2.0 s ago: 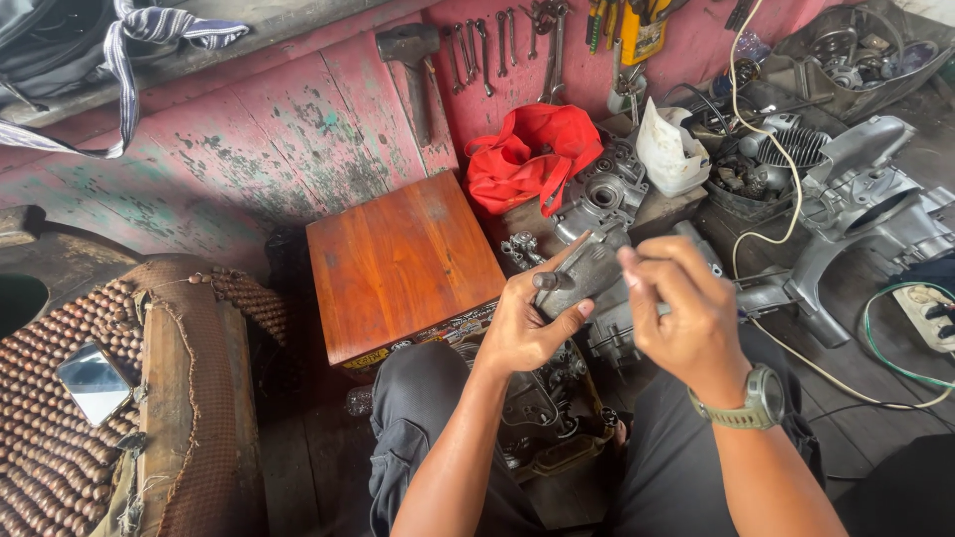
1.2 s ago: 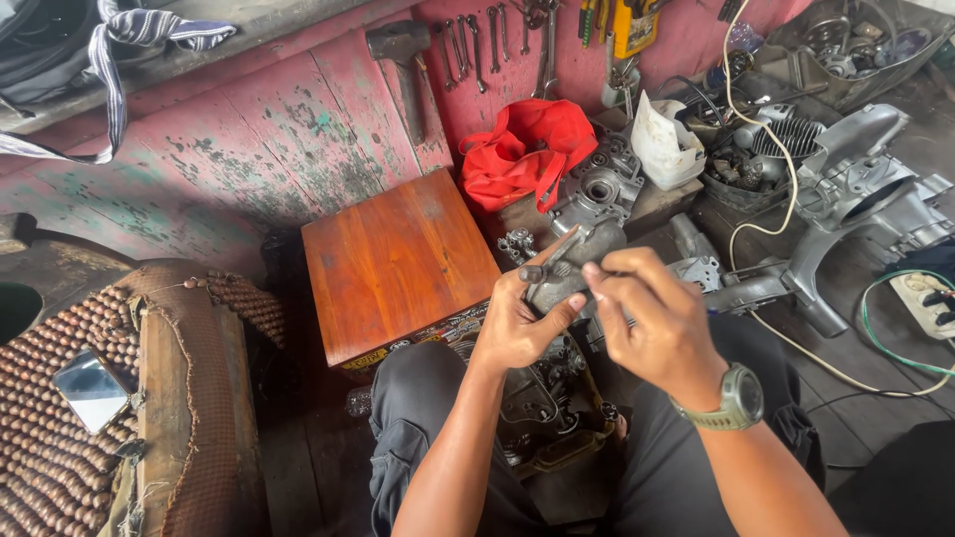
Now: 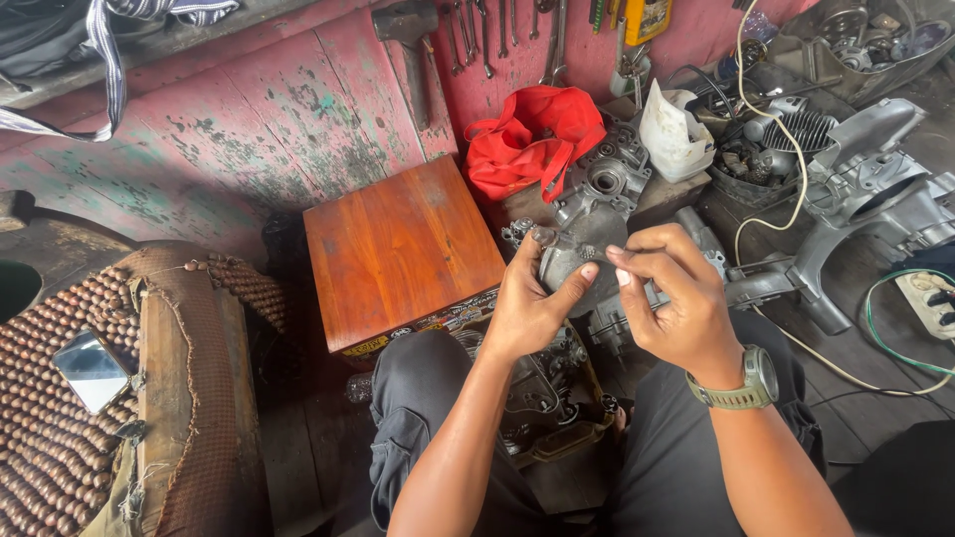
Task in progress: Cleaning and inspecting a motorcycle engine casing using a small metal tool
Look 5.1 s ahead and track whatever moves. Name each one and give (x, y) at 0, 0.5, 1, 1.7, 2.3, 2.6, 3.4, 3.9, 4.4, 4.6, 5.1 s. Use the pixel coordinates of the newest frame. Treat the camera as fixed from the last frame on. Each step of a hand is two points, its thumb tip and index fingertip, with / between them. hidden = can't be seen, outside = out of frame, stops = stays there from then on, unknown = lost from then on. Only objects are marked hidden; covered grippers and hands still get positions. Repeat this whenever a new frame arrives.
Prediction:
grey metal engine casing cover: (579, 251) (570, 247) (567, 243) (555, 235) (574, 236) (581, 238) (595, 258) stops
small wire brush with blue handle: (601, 254) (602, 255) (601, 251) (607, 255) (627, 251) (647, 243) (631, 231) (617, 247) (607, 253) (685, 219) (675, 222)
left hand: (601, 265)/(579, 248) (585, 253)/(566, 240) (578, 251)/(560, 239) (570, 245)/(541, 234) (594, 258)/(559, 237) (604, 269)/(564, 243) (605, 277)/(575, 258) (599, 279)/(577, 257) (605, 281)/(579, 258) (595, 286)/(572, 262) (590, 289)/(570, 268)
right hand: (626, 261)/(608, 261) (625, 262)/(609, 264) (623, 259)/(617, 271) (624, 261)/(620, 272) (592, 258)/(607, 266) (624, 242)/(619, 269) (646, 241)/(641, 249) (632, 256)/(630, 277) (623, 260)/(621, 277) (704, 234)/(698, 236) (695, 238)/(692, 229)

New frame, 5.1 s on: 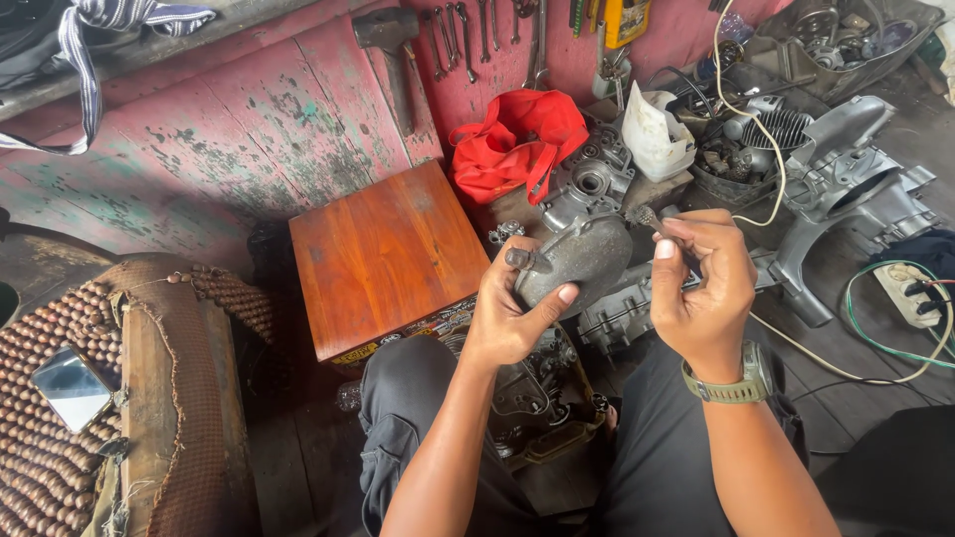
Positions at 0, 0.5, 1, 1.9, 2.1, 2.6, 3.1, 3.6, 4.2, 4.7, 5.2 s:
grey metal engine casing cover: (575, 263) (574, 266) (575, 261) (565, 256) (568, 254) (563, 253) (564, 256) (559, 260) (578, 283) (589, 285) (583, 276)
small wire brush with blue handle: (652, 221) (611, 252) (643, 223) (595, 250) (582, 260) (604, 253) (611, 240) (593, 247) (616, 236) (639, 217) (639, 228)
left hand: (573, 289)/(552, 269) (578, 286)/(553, 267) (582, 290)/(559, 272) (578, 280)/(564, 242) (579, 288)/(567, 250) (575, 283)/(569, 246) (574, 287)/(565, 246) (569, 285)/(562, 246) (555, 260)/(582, 244) (567, 282)/(603, 228) (545, 277)/(583, 239)
right hand: (672, 236)/(669, 228) (624, 259)/(618, 253) (662, 232)/(657, 242) (612, 251)/(606, 248) (589, 261)/(591, 272) (618, 251)/(623, 270) (625, 239)/(627, 253) (610, 246)/(613, 263) (601, 234)/(595, 228) (623, 219)/(616, 226) (655, 236)/(658, 230)

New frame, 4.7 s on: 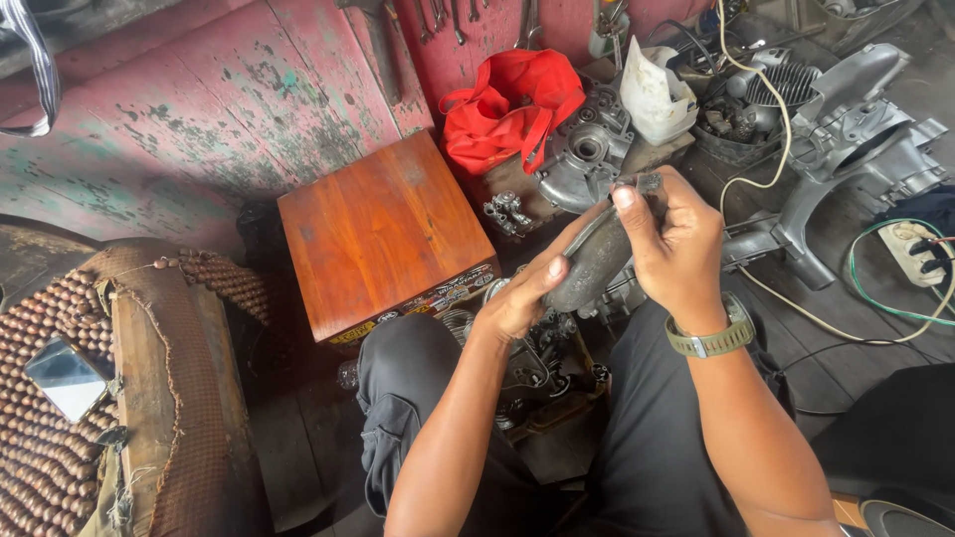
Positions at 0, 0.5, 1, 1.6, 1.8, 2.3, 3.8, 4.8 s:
grey metal engine casing cover: (592, 260) (585, 250) (580, 249) (569, 272) (572, 260) stops
small wire brush with blue handle: (645, 185) (644, 196) (616, 203) (587, 244) (606, 221) (590, 220) (590, 226) (582, 234)
left hand: (569, 257)/(606, 198) (546, 251)/(584, 210) (536, 245)/(580, 219) (529, 240)/(592, 220) (523, 233)/(585, 218) (525, 213)/(573, 202) (537, 218)/(570, 203) (536, 232)/(566, 197)
right hand: (627, 187)/(619, 195) (661, 205)/(665, 198) (629, 214)/(630, 229) (595, 253)/(602, 265) (617, 234)/(621, 249) (608, 224)/(610, 237) (606, 233)/(607, 242) (600, 237)/(595, 243)

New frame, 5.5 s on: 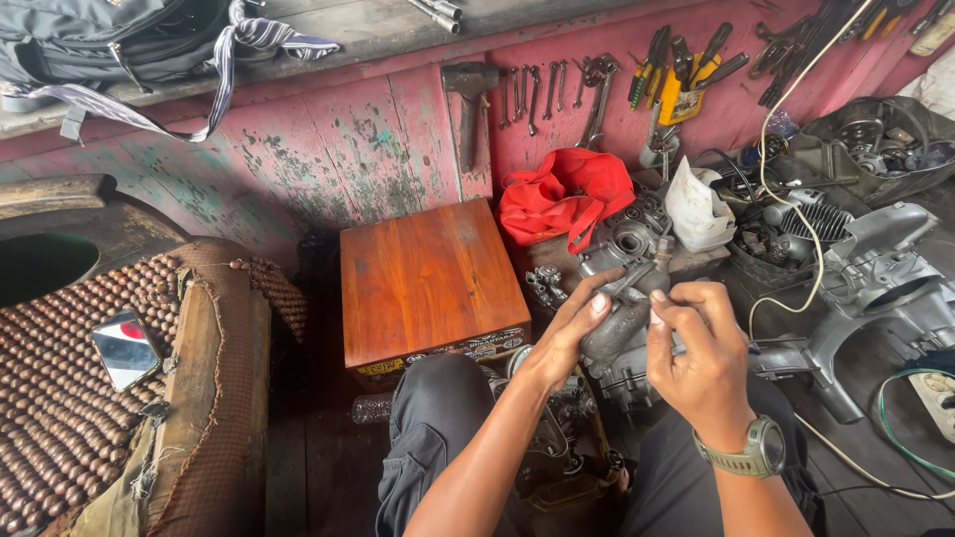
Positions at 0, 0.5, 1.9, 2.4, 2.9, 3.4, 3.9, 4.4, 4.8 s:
small wire brush with blue handle: (645, 297) (650, 298) (670, 255) (650, 267) (768, 267) (740, 237) (730, 241) (719, 248) (752, 243)
left hand: (601, 299)/(622, 267) (608, 319)/(618, 264) (608, 300)/(625, 271) (602, 289)/(624, 272) (598, 278)/(627, 276) (607, 273)/(625, 284) (614, 272)/(627, 291) (617, 275)/(629, 306) (619, 272)/(626, 303)
right hand: (662, 304)/(656, 309) (666, 306)/(661, 314) (681, 285)/(668, 274) (672, 290)/(647, 285) (675, 279)/(672, 294) (656, 281)/(660, 301) (658, 284)/(653, 303) (651, 288)/(643, 310) (670, 272)/(662, 288)

